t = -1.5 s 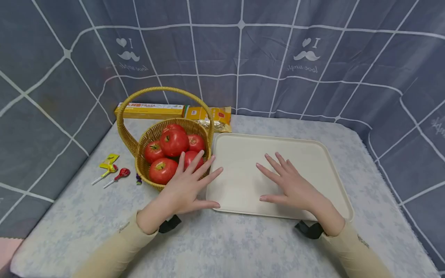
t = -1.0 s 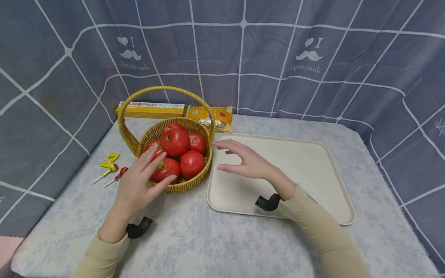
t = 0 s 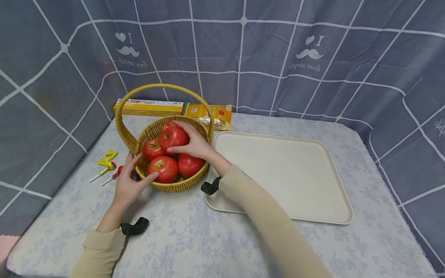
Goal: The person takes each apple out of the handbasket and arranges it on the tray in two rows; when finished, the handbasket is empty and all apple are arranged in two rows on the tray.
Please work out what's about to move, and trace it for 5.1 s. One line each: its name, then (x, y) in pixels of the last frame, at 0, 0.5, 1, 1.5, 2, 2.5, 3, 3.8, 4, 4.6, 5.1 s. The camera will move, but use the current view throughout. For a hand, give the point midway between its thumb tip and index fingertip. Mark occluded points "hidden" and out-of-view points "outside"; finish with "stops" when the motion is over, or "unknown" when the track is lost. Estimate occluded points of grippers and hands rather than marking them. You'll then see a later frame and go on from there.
red apple: (174, 139) (174, 137) (207, 137) (233, 131) (227, 139) stops
red apple: (191, 164) (191, 164) (191, 164) (191, 164) (191, 164) (191, 164) (191, 164) (191, 164) (190, 163) (190, 162) (216, 140)
right hand: (168, 134) (168, 134) (207, 133) (232, 127) (226, 135) (231, 128) (210, 128) (178, 156) (178, 158) (179, 162) (215, 135)

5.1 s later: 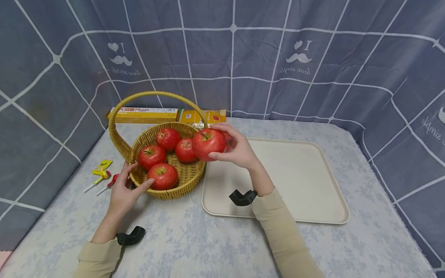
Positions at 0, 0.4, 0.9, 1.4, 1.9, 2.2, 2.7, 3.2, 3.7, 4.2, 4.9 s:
red apple: (209, 144) (252, 132) (265, 139) (267, 142) stops
red apple: (186, 151) (186, 151) (186, 151) (186, 151) (186, 151) (186, 151) (186, 151) (184, 150) (181, 160) (181, 161) (192, 152)
right hand: (208, 139) (253, 127) (264, 134) (267, 136) (271, 118) (234, 123) (180, 143) (171, 141) (168, 155) (174, 160) (188, 150)

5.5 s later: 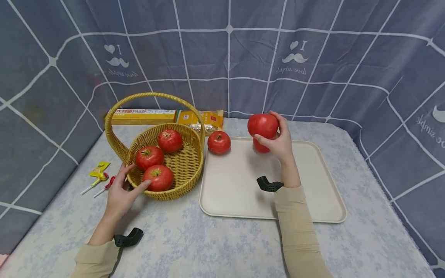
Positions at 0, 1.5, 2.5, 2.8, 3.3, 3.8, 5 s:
red apple: (263, 127) (307, 145) stops
red apple: (159, 178) (159, 178) (159, 178) (159, 178) (158, 178) (162, 174) (215, 171)
right hand: (262, 123) (308, 141) (209, 135) (170, 162) (151, 178) (155, 173) (213, 170)

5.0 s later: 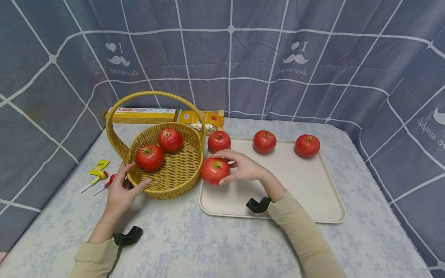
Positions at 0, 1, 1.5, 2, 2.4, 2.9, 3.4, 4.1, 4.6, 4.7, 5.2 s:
red apple: (216, 171) (210, 185) stops
red apple: (149, 158) (149, 158) (149, 158) (149, 157) (148, 158) (150, 173) (170, 163) (257, 172) (269, 187) stops
right hand: (213, 170) (206, 172) (158, 143) (144, 152) (143, 156) (143, 174) (162, 164) (254, 172) (267, 188) (266, 190) (242, 162)

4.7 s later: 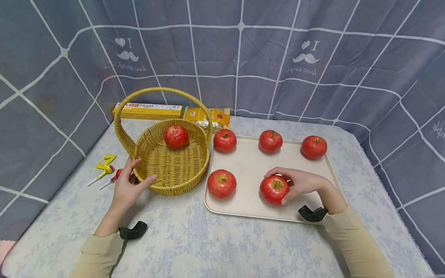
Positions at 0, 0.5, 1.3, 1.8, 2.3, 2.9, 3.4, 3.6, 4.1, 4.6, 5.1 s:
red apple: (176, 137) (176, 137) (176, 136) (175, 136) (164, 141) (156, 147) (152, 157) (152, 160) (163, 165) (221, 153) (312, 168)
right hand: (272, 191) (248, 162) (165, 133) (167, 135) (156, 141) (151, 147) (151, 154) (152, 159) (157, 164) (216, 153) (307, 168)

